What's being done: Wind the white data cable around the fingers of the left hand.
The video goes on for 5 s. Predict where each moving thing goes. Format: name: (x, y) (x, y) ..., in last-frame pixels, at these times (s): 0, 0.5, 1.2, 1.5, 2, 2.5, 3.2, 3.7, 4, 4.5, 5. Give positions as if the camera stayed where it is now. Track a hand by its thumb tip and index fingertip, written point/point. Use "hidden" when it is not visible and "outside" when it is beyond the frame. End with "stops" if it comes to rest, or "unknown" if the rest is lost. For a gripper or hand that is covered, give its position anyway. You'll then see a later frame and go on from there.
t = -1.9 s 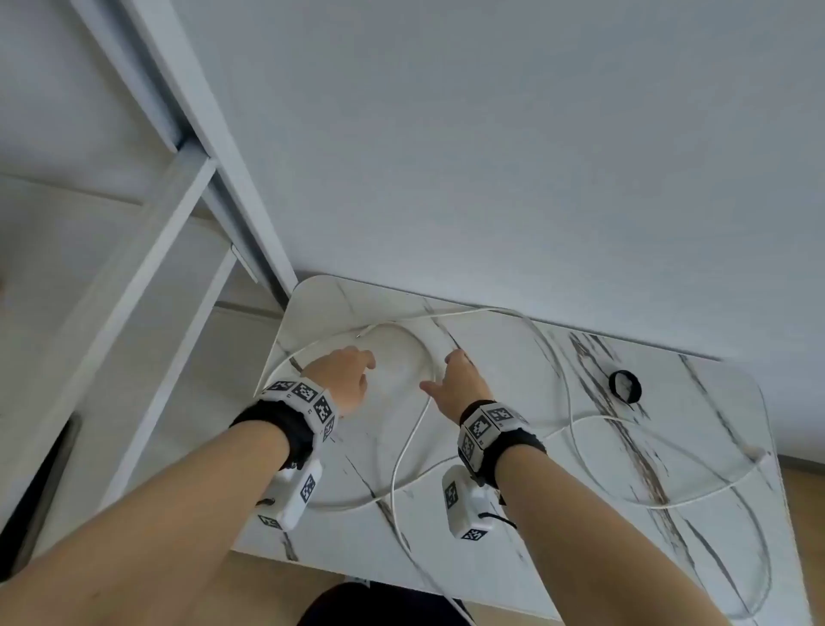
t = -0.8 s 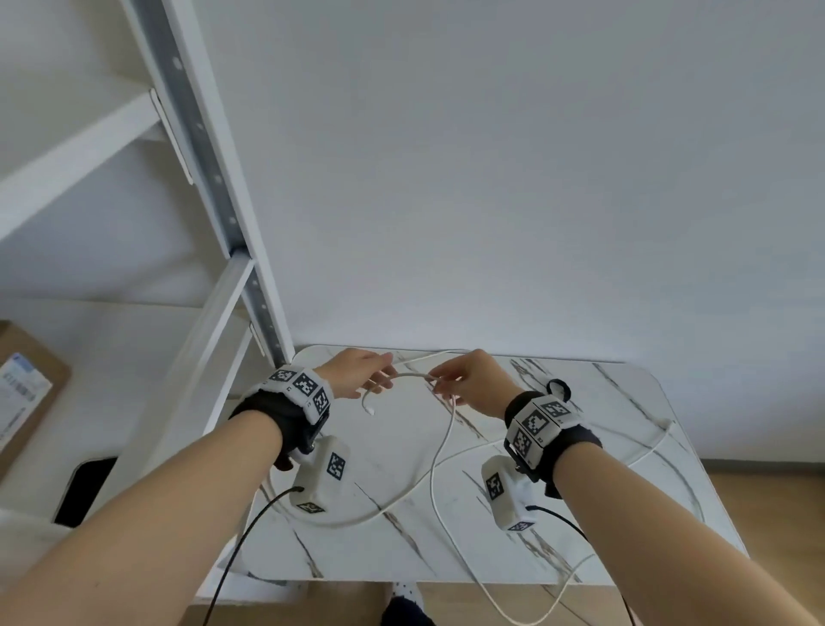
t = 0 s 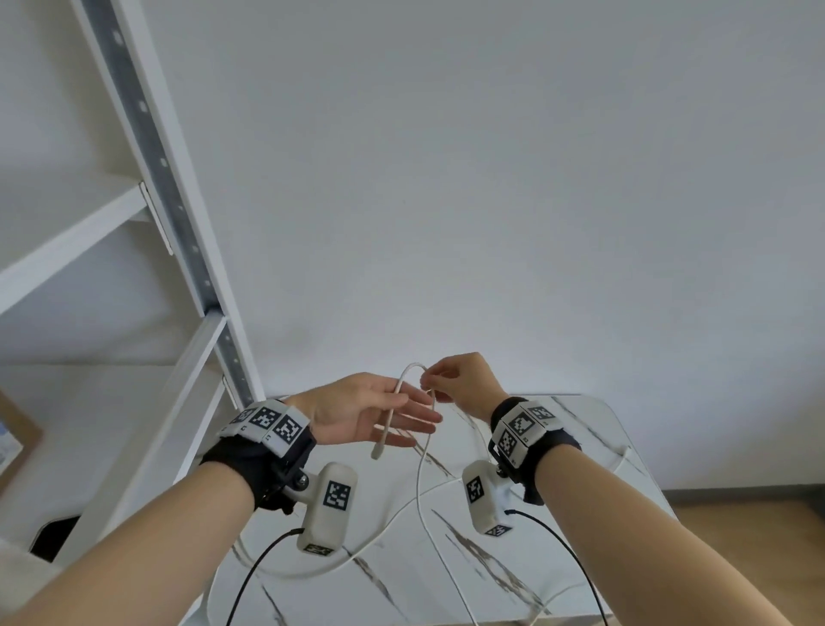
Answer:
white data cable: (425, 445) (422, 389) (406, 378) (390, 369) (398, 365) (419, 366) (409, 349) (400, 349) (397, 354) (406, 377) (409, 388)
left hand: (411, 400)/(430, 406) (412, 331)/(435, 310) (403, 302)/(424, 306) (401, 307)/(423, 312) (415, 350)/(424, 363) (439, 365)/(442, 390) (419, 288)/(441, 296) (401, 285)/(425, 296) (408, 303)/(426, 320) (431, 338)/(436, 361) (436, 350)/(455, 388)
right hand: (423, 380)/(424, 385) (408, 437)/(410, 427) (436, 400)/(424, 395) (422, 382)/(407, 381) (424, 358)/(422, 352) (434, 351)/(434, 348) (423, 404)/(424, 387) (424, 405)/(426, 407) (424, 395)/(414, 393) (428, 382)/(437, 375) (438, 370)/(445, 353)

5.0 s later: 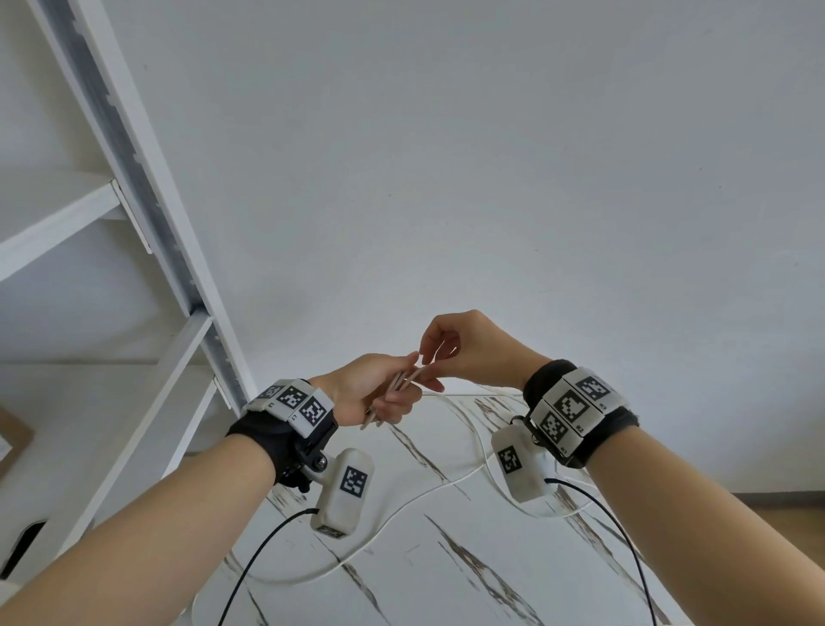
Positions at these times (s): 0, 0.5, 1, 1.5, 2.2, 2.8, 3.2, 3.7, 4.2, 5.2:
white data cable: (389, 394) (383, 386) (399, 383) (404, 375) (392, 365) (374, 385) (383, 408) (381, 420) (392, 402) (369, 359)
left hand: (419, 353)/(438, 393) (423, 355)/(446, 378) (431, 320)/(462, 347) (425, 316)/(462, 329) (400, 309)/(435, 313) (382, 335)/(408, 350) (413, 373)/(427, 397) (416, 370)/(428, 421) (410, 347)/(438, 373) (380, 313)/(403, 333)
right hand: (419, 374)/(427, 356) (427, 352)/(422, 362) (424, 366)/(409, 363) (427, 399)/(416, 415) (432, 423)/(421, 423) (416, 406)/(396, 406) (411, 391)/(403, 382) (415, 371)/(409, 367) (424, 403)/(425, 422) (408, 406)/(393, 405)

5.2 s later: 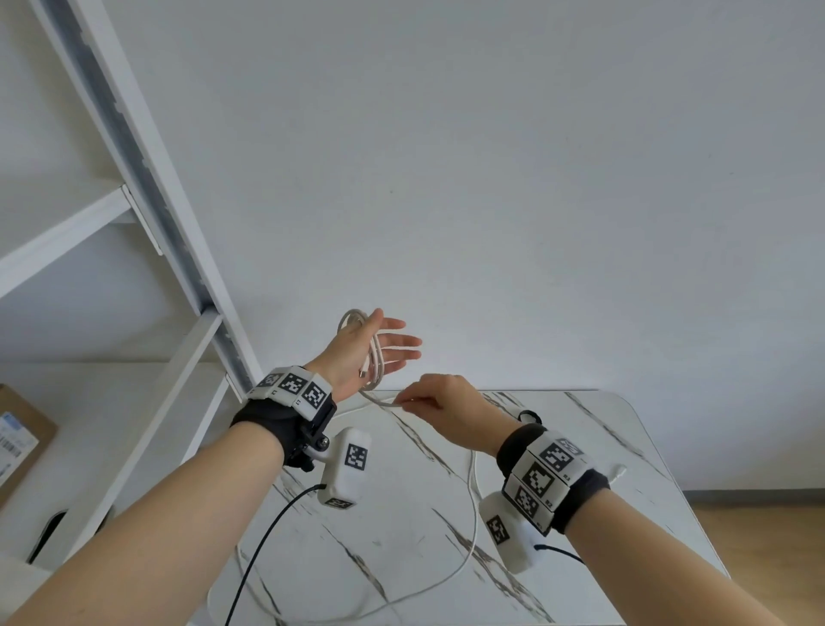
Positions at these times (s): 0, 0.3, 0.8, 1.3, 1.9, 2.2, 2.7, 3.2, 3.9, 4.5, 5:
white data cable: (371, 355) (376, 378) (382, 406) (389, 409) (387, 363) (366, 342) (352, 351) (364, 397) (370, 419) (377, 392) (382, 355)
left hand: (382, 309)/(405, 328) (401, 334)/(415, 363) (405, 353)/(428, 404) (415, 368)/(433, 399) (389, 313)/(422, 321) (360, 297)/(390, 304) (365, 310)/(384, 327) (400, 361)/(407, 390) (405, 370)/(420, 420) (403, 354)/(429, 372) (391, 308)/(422, 312)
right hand: (410, 401)/(395, 400) (413, 381)/(394, 372) (402, 369)/(419, 362) (415, 366)/(405, 360) (404, 421)/(392, 415) (405, 445)/(407, 435) (394, 401)/(381, 403) (387, 395)/(383, 383) (398, 373)/(406, 359) (406, 371)/(392, 378) (387, 408)/(376, 407)

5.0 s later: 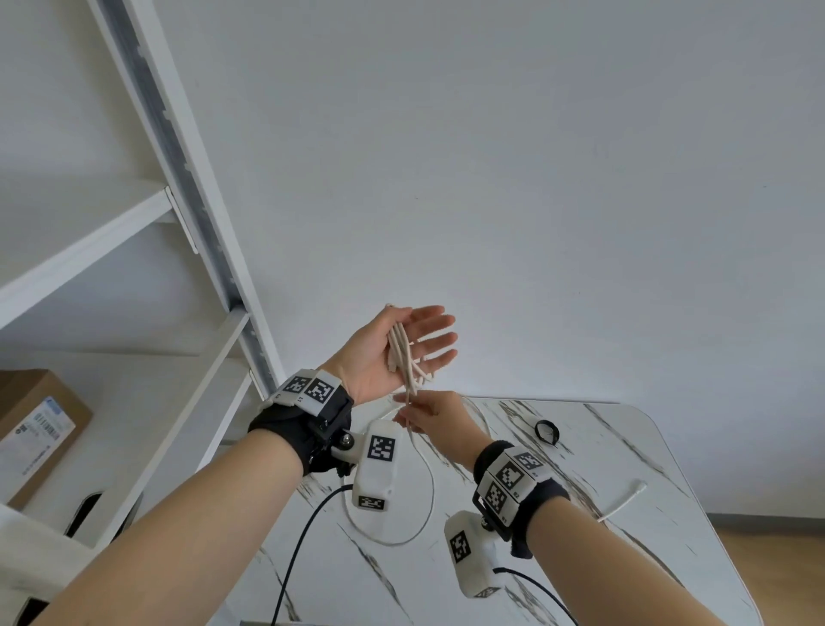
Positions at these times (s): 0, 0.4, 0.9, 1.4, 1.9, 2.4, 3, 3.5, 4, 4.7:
white data cable: (404, 358) (380, 323) (378, 361) (384, 406) (398, 413) (404, 367) (362, 344) (380, 394) (389, 430) (415, 394)
left hand: (415, 311)/(446, 316) (397, 283)/(412, 282) (406, 334)/(422, 344) (415, 358)/(423, 403) (432, 386)/(410, 398) (418, 311)/(401, 338) (369, 299)/(378, 310) (411, 354)/(411, 380) (420, 368)/(411, 419) (420, 343)/(408, 365)
right hand: (406, 409)/(395, 409) (418, 431)/(412, 432) (421, 381)/(399, 382) (417, 378)/(414, 366) (429, 368)/(421, 367) (421, 409)/(411, 413) (419, 435)/(418, 441) (413, 407)/(411, 409) (421, 401)/(423, 392) (437, 406)/(437, 424)

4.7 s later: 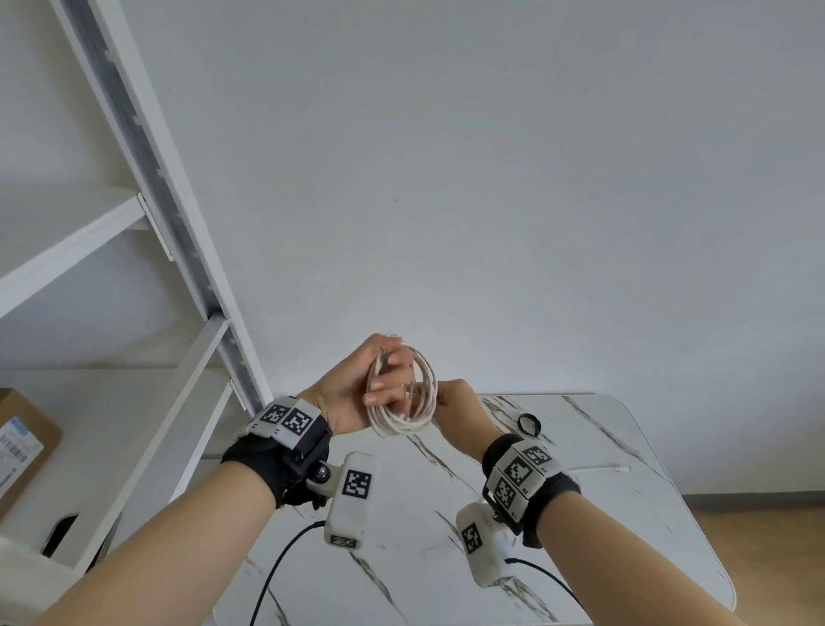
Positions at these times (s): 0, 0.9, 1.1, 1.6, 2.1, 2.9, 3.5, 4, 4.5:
white data cable: (401, 391) (374, 375) (379, 390) (384, 394) (391, 423) (406, 374) (348, 338) (350, 373) (366, 417)
left hand: (405, 340)/(394, 362) (406, 345)/(408, 366) (418, 361)/(418, 389) (417, 355)/(421, 392) (422, 361)/(414, 414) (409, 322)/(403, 345) (358, 293)/(352, 315) (387, 340)/(380, 381) (400, 360)/(384, 405)
right hand: (423, 403)/(424, 421) (412, 429)/(397, 428) (409, 418)/(402, 418) (411, 406)/(410, 403) (433, 372)/(429, 365) (424, 392)/(407, 401) (398, 429)/(382, 427) (404, 389)/(375, 385) (404, 368)/(407, 360)

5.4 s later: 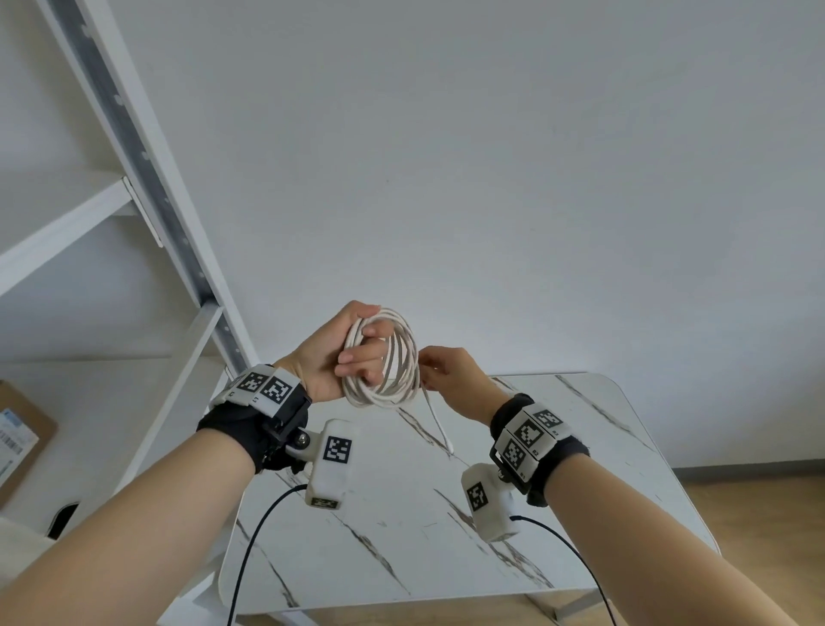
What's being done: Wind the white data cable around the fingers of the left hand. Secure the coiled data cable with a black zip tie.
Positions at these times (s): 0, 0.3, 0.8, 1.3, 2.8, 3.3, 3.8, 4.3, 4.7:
white data cable: (383, 359) (372, 352) (352, 352) (360, 370) (410, 423) (411, 432) (441, 431) (463, 404) (466, 394)
left hand: (382, 310)/(369, 332) (368, 289)/(367, 315) (356, 306)/(355, 329) (381, 325)/(379, 357) (403, 375)/(420, 394) (404, 391)/(418, 391) (436, 391)/(448, 392) (457, 379)/(465, 381) (457, 372)/(466, 372)
right hand: (422, 368)/(408, 375) (406, 400)/(386, 392) (403, 403)/(386, 403) (379, 384)/(382, 379) (393, 375)/(415, 379) (410, 370)/(426, 388) (443, 377)/(451, 398) (531, 392)/(516, 392) (532, 403)/(529, 407)

